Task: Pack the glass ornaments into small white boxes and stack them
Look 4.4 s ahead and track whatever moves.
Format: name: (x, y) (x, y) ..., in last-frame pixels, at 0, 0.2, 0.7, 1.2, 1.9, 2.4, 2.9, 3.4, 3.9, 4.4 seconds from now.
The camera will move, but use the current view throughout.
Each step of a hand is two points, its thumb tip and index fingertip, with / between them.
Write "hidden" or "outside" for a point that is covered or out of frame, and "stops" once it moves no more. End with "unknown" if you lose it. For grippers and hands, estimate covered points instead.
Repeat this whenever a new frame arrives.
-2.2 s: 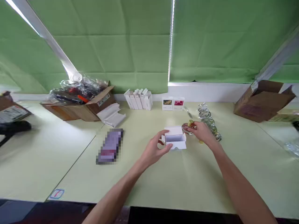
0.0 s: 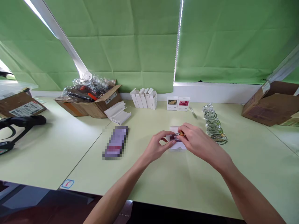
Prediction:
small white box with red picture: (177, 141) (177, 141) (176, 141) (174, 141) (179, 141) (181, 132) stops
glass ornament with gold cap: (177, 136) (176, 137) (175, 138) (172, 137) (179, 139) (181, 128) hidden hidden hidden hidden
left hand: (175, 141)/(176, 135) (175, 141)/(176, 135) (176, 141)/(176, 135) (175, 139)/(176, 134) (176, 146)/(170, 130) (177, 133)/(176, 128) (176, 126)/(174, 120) (178, 129)/(178, 124) stops
right hand: (179, 135)/(179, 140) (180, 135)/(179, 141) (178, 135)/(178, 143) (177, 136)/(176, 144) (196, 139)/(194, 135) (187, 133)/(184, 129) (187, 127)/(187, 120) (187, 128)/(183, 125) stops

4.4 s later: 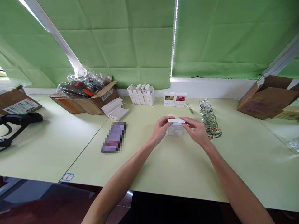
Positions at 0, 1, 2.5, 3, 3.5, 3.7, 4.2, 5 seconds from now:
small white box with red picture: (176, 127) (175, 127) (175, 124) (176, 127) (175, 122) (170, 112) (169, 101) (169, 101)
left hand: (172, 122)/(174, 120) (172, 124)/(176, 121) (173, 130)/(169, 126) (176, 134)/(171, 120) (171, 128)/(172, 124) (167, 117)/(167, 114) (166, 107)/(166, 104) (166, 111)/(163, 109)
right hand: (183, 123)/(178, 118) (182, 124)/(178, 120) (177, 132)/(183, 117) (176, 135)/(175, 129) (180, 135)/(179, 130) (178, 136)/(176, 131) (179, 136)/(177, 133) (189, 131)/(187, 134)

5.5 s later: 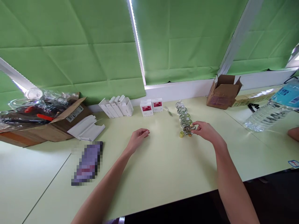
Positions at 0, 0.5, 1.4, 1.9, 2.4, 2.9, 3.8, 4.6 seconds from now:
round glass ornament: (190, 129) (191, 128) (157, 138) (153, 134) stops
small gold collar ring: (190, 135) (190, 135) (190, 135) (190, 135) (189, 129) (150, 129) stops
left hand: (149, 131)/(149, 133) (151, 132)/(151, 135) (158, 142)/(157, 140) (154, 137)/(153, 135) stops
right hand: (192, 130)/(191, 127) (190, 129)/(191, 128) (162, 141)/(161, 139) (191, 136)/(192, 134) (189, 130)/(190, 132) (150, 127)/(150, 127) (153, 130)/(151, 132) (152, 131)/(152, 131)

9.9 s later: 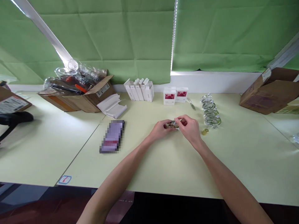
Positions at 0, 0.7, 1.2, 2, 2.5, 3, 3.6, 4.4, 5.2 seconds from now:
round glass ornament: (172, 125) (171, 125) (171, 125) (175, 125) (175, 125) (173, 125) (172, 125) (176, 125) (184, 119)
gold cylindrical cap: (205, 131) (205, 131) (205, 131) (206, 131) (192, 122) (177, 119) (176, 121) (179, 120) (187, 114)
left hand: (175, 129)/(176, 126) (176, 128)/(176, 125) (176, 128)/(176, 125) (176, 128)/(175, 126) (176, 128)/(175, 125) (176, 129)/(176, 125) (175, 129)/(175, 127) (176, 131)/(175, 123) (122, 109)/(121, 106)
right hand: (176, 119)/(177, 121) (176, 120)/(181, 123) (176, 120)/(181, 125) (204, 133)/(204, 131) (195, 122)/(194, 123) (177, 119)/(175, 118) (176, 118)/(175, 121) (179, 126)/(178, 123) (191, 116)/(191, 113)

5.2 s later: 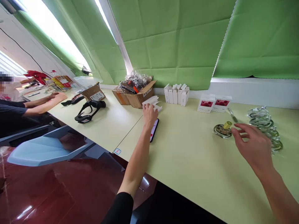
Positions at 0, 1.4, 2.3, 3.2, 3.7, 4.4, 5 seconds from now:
white cardboard insert: (150, 101) (167, 105) (194, 123) (194, 123) (201, 133) (196, 130) (224, 138)
small white open-flap box: (185, 96) (185, 96) (186, 96) (183, 92) (174, 109) (177, 116) (188, 125)
left hand: (160, 108)/(160, 106) (158, 104)/(162, 99) (187, 107)/(185, 101) (184, 98)/(183, 92) (174, 115)/(171, 107) (175, 122)/(173, 115) (184, 130)/(182, 122)
right hand: (235, 128)/(235, 125) (236, 128)/(234, 129) (226, 133)/(221, 133) (202, 143)/(198, 139) (208, 144)/(204, 149) (195, 140)/(194, 130) (226, 145)/(215, 134)

